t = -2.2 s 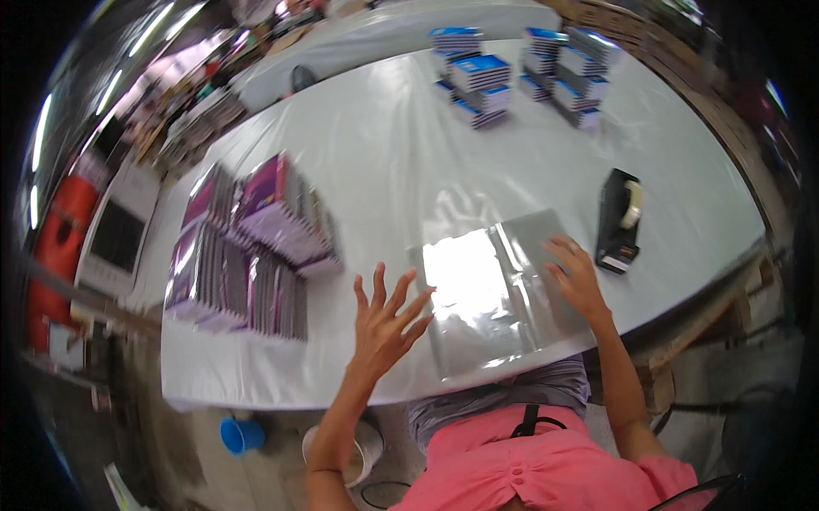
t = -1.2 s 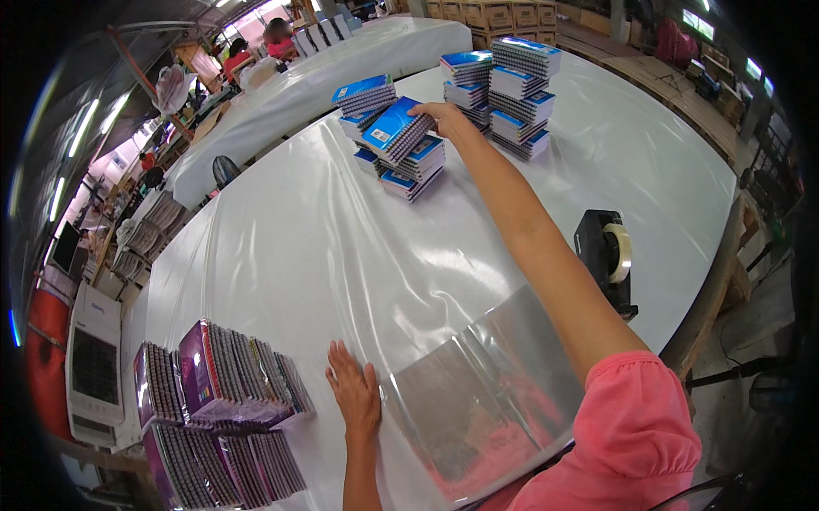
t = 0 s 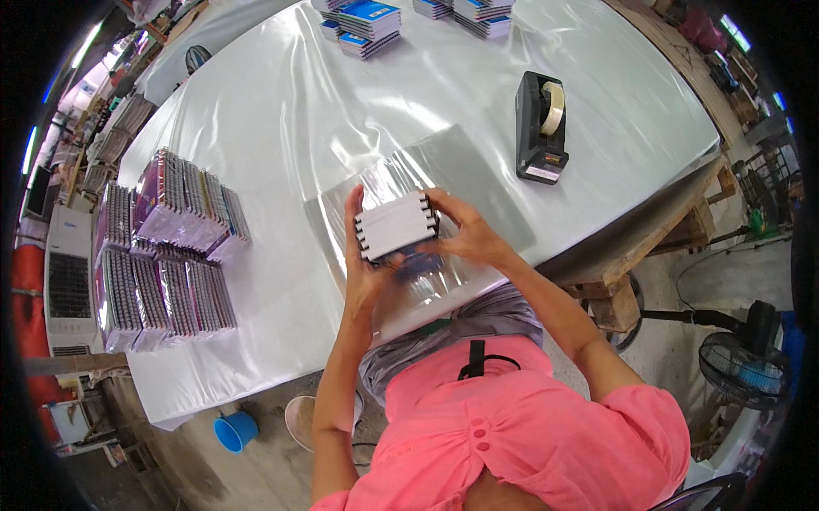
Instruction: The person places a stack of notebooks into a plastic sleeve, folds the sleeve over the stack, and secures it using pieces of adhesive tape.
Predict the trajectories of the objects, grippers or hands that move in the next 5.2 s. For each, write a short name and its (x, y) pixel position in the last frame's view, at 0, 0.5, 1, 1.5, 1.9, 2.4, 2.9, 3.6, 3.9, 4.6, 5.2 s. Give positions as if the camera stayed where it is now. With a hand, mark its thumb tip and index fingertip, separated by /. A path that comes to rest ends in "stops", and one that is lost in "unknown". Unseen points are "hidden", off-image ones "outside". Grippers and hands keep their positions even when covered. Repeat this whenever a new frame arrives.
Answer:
stack of blue spiral notebooks: (397, 231) (414, 217) stops
left hand: (414, 263)/(347, 188) (399, 208)/(377, 190) (383, 269)/(351, 234) (414, 282)/(388, 241) (413, 281)/(397, 251) (412, 273)/(400, 256) (364, 276)/(344, 252) unknown
right hand: (419, 251)/(415, 193) (410, 193)/(420, 200) (462, 216)/(454, 203) (456, 258)/(450, 226) (452, 254)/(452, 226) (451, 253)/(453, 224) (501, 217)/(519, 198) (508, 221)/(517, 216) (491, 224)/(497, 216) (476, 249)/(461, 236) (385, 127)/(385, 124)

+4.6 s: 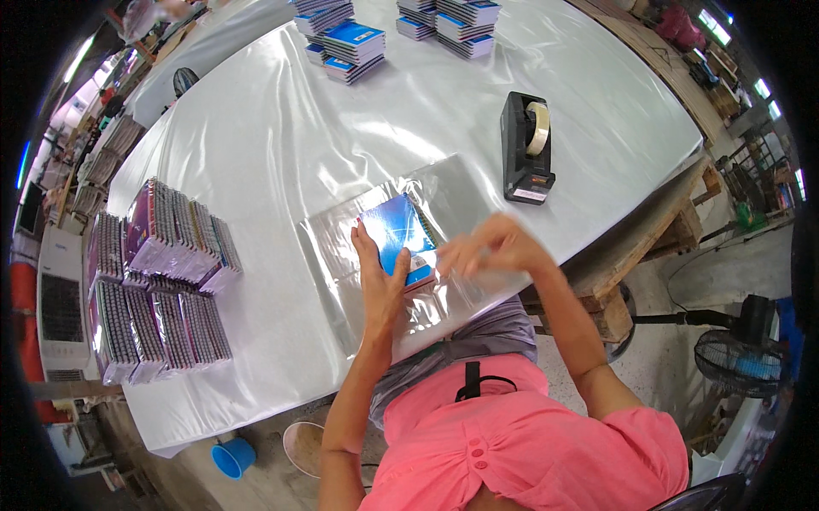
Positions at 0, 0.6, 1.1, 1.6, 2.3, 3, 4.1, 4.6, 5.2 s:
left hand: (406, 249)/(359, 221) (405, 253)/(360, 223) (396, 251)/(360, 225) (395, 248)/(359, 227) (363, 294)/(329, 267) (396, 327)/(340, 301) (361, 278)/(409, 230) (392, 248)/(418, 229) (404, 244)/(425, 226)
right hand: (466, 274)/(451, 263) (371, 155)/(371, 152) (450, 261)/(416, 264) (442, 268)/(411, 265) (451, 264)/(418, 269) (388, 276)/(387, 267) (405, 286)/(405, 280) (451, 251)/(428, 247) (452, 261)/(423, 265)

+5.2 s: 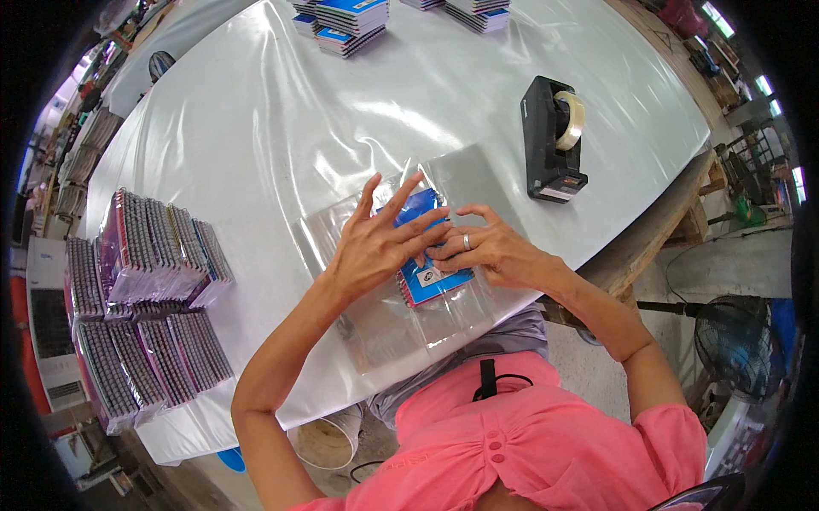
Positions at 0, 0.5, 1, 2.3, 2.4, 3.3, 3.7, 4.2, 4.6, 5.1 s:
left hand: (421, 249)/(446, 228) (413, 242)/(444, 165) (409, 234)/(454, 159) (416, 234)/(437, 151) (416, 236)/(436, 154) (417, 214)/(402, 176) (408, 210)/(399, 175) (408, 210)/(402, 176) (406, 209)/(396, 172) (387, 257)/(362, 230)
right hand: (474, 265)/(444, 272) (477, 260)/(444, 266) (566, 151)/(568, 156) (432, 251)/(447, 235) (435, 249)/(446, 231) (455, 306)/(459, 293) (460, 303)/(462, 280) (447, 337)/(436, 331) (448, 323)/(448, 314) (423, 230)/(431, 210)

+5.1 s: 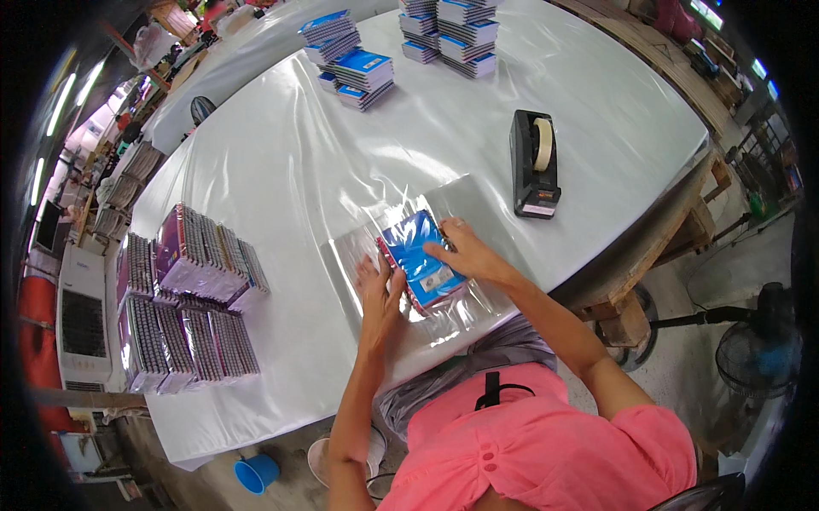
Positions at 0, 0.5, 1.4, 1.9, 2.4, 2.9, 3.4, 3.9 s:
stack of blue spiral notebooks: (422, 261) (409, 276) (418, 273) stops
clear plastic sleeve: (425, 267) (411, 280) (419, 277) (417, 279) (418, 277) stops
left hand: (400, 273)/(381, 252) (391, 304)/(340, 259) (361, 259)/(341, 211) (367, 310)/(337, 272) (406, 304)/(404, 274) (410, 296)/(409, 270) (408, 285)/(405, 265) (403, 263)/(388, 226)
right hand: (430, 249)/(438, 234) (441, 297)/(432, 228) (450, 255)/(461, 251) (469, 273)/(461, 236) (438, 313)/(432, 269) (437, 285)/(438, 265) (431, 274)/(433, 264) (425, 260)/(423, 244)

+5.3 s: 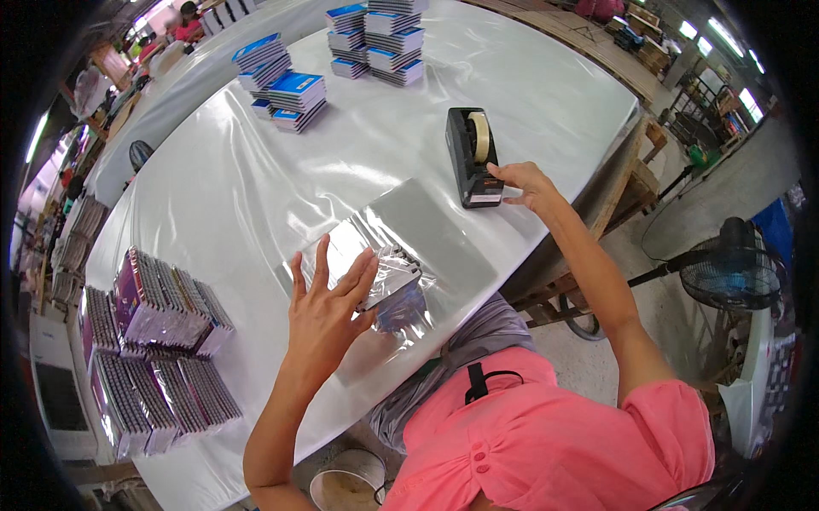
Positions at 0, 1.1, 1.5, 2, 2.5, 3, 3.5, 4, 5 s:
stack of blue spiral notebooks: (390, 287) (391, 288) (391, 285) (385, 289) (365, 279) (373, 279) (371, 288) stops
clear plastic sleeve: (390, 284) (391, 285) (393, 281) (384, 285) (366, 278) (374, 282) (372, 290) stops
piece of clear adhesive tape: (488, 171) (391, 298) (393, 292) hidden hidden hidden hidden hidden hidden
left hand: (369, 313)/(376, 261) (375, 314)/(379, 262) (395, 286)/(369, 232) (323, 223)/(295, 199) (302, 345)/(249, 285) (399, 309)/(310, 246) (359, 339)/(360, 271) (323, 318)/(330, 290) (363, 323)/(360, 290)
right hand: (487, 166)/(490, 172) (394, 298)/(406, 314) (395, 299)/(403, 308) (362, 373)/(353, 356) (398, 299)/(343, 252) (391, 311)/(372, 240) (412, 281)/(400, 269) (405, 272)/(397, 260) (401, 294)/(358, 264)

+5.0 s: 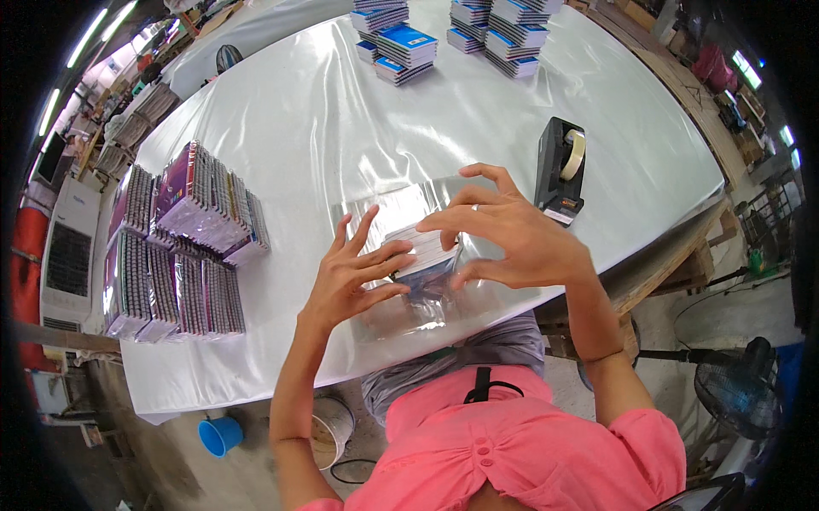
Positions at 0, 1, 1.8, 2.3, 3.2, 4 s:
left hand: (401, 289)/(411, 256) (407, 273)/(411, 247) (398, 278)/(404, 247) (404, 249)/(402, 216) (409, 289)/(414, 258) (410, 257)/(411, 235)
right hand: (453, 277)/(424, 232) (437, 271)/(435, 249) (438, 267)/(438, 249) (429, 243)/(434, 234) (441, 275)/(437, 248) (429, 250)/(431, 241)

